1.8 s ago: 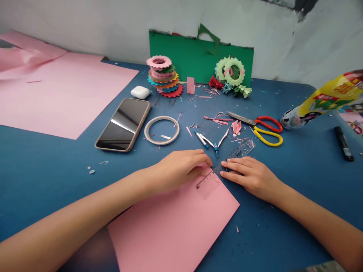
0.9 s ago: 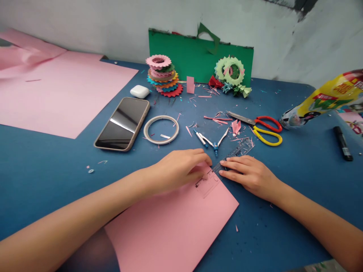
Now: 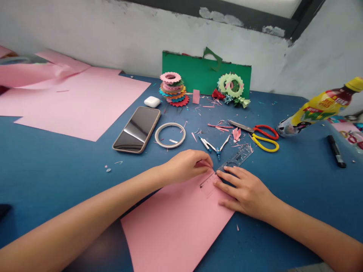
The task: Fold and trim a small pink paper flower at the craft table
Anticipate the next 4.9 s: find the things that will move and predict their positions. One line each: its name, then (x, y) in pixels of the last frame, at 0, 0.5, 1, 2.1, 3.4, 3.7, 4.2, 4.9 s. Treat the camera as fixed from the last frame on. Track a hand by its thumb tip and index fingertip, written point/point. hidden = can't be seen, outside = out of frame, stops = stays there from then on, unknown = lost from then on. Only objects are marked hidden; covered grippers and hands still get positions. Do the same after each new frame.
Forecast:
pink paper sheet: (177, 223) (177, 225) (178, 228) (176, 229) (183, 218) (196, 205) (239, 205) (239, 207)
clear plastic ruler: (227, 168) (228, 169) (228, 169) (227, 170) (232, 180) (233, 160) (228, 188) (221, 182)
left hand: (209, 168)/(210, 168) (210, 170)/(211, 176) (198, 183)/(206, 191) (184, 190)/(192, 200) (196, 160)/(192, 164) (193, 153)/(185, 155) (207, 171)/(203, 172) (205, 168)/(196, 172)
right hand: (221, 201)/(214, 183) (220, 203)/(214, 183) (220, 203)/(214, 183) (220, 202)/(214, 183) (242, 181)/(233, 172) (248, 170)/(236, 164) (236, 196)/(223, 192) (230, 191)/(217, 188)

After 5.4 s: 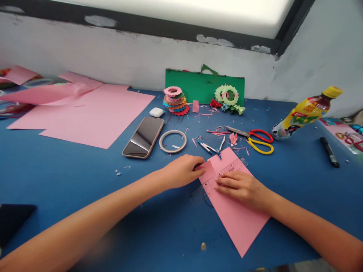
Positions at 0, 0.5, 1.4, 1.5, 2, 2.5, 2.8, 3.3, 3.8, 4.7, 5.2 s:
small pink paper square: hidden hidden (208, 178) (203, 183) (199, 160) (210, 162) stops
small pink paper square: hidden hidden hidden hidden hidden (202, 152) (191, 152) hidden hidden (187, 145) (187, 145)
left hand: (204, 170)/(196, 173) (204, 170)/(196, 173) (202, 176)/(207, 180) (198, 182)/(203, 184) (199, 156)/(198, 156) (211, 158)/(205, 155) (199, 147)/(198, 142) (204, 156)/(206, 157) (206, 155)/(207, 156) (202, 160)/(207, 162) (201, 162)/(207, 163)
right hand: (227, 191)/(216, 188) (228, 190)/(217, 189) (226, 191)/(215, 189) (226, 191)/(215, 189) (226, 190)/(216, 189) (215, 166)/(216, 166) (213, 159)/(214, 162) (213, 157)/(210, 157) (215, 157)/(212, 159) (219, 161)/(211, 160) (220, 163)/(211, 162)

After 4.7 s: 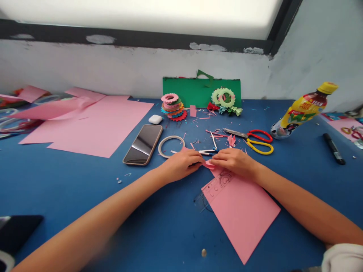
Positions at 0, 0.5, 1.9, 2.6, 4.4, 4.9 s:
left hand: (200, 164)/(206, 165) (199, 166)/(206, 166) (202, 169)/(206, 169) (191, 167)/(203, 165) (211, 164)/(210, 157) (215, 168)/(215, 163)
right hand: (217, 164)/(210, 163) (218, 166)/(209, 165) (218, 168)/(209, 168) (222, 167)/(220, 166) (218, 165)/(219, 162) unknown

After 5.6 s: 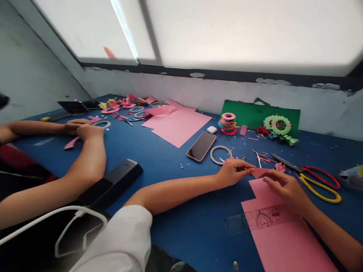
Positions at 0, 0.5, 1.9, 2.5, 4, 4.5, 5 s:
small pink paper square: (259, 173) (261, 176) (252, 189) stops
left hand: (255, 172)/(255, 168) (259, 185)/(261, 174) (245, 186)/(248, 186) (247, 190)/(247, 188) unknown
right hand: (266, 177)/(263, 176) (260, 179)/(258, 183) (259, 187)/(254, 186) stops

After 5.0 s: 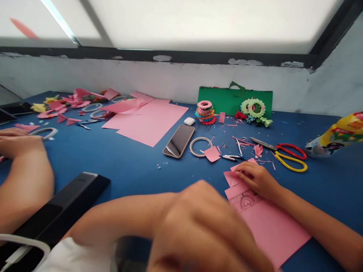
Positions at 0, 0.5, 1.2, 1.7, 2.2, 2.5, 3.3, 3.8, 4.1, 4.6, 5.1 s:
small pink paper square: (232, 178) (232, 174) (232, 172) (232, 173) (232, 174) (232, 174) (231, 172) (236, 174) (237, 170) (237, 167) (238, 174)
right hand: (238, 173)/(233, 172) (238, 172)/(234, 169) (240, 178)/(232, 176) (240, 180)/(231, 176) (239, 180)/(230, 177) (237, 183)/(231, 177) (237, 174)/(234, 169) (238, 176)/(236, 177) (244, 172)/(244, 175) (246, 168)/(244, 169) (242, 172)/(242, 174)

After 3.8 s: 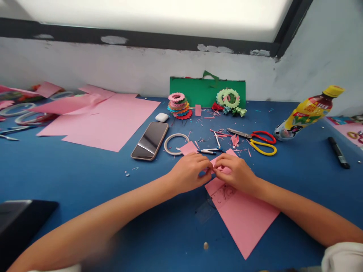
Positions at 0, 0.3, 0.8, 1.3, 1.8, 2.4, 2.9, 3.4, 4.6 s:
small pink paper square: (214, 168) (214, 164) (214, 161) (215, 167) (212, 153) (215, 161) (214, 167) (212, 169) (214, 171)
left hand: (211, 171)/(211, 171) (205, 159)/(206, 161) (208, 165)/(211, 161) (213, 171)/(210, 172) (203, 154)/(204, 156) (209, 168)/(215, 158) (210, 166)/(204, 173) (209, 164)/(212, 165) (204, 169)/(209, 170)
right hand: (216, 169)/(214, 171) (220, 165)/(221, 168) (222, 160)/(220, 162) (219, 165)/(219, 167) (221, 157)/(218, 156) (216, 164)/(214, 167) (217, 165)/(213, 159) (215, 163)/(214, 163) (218, 169)/(211, 167)

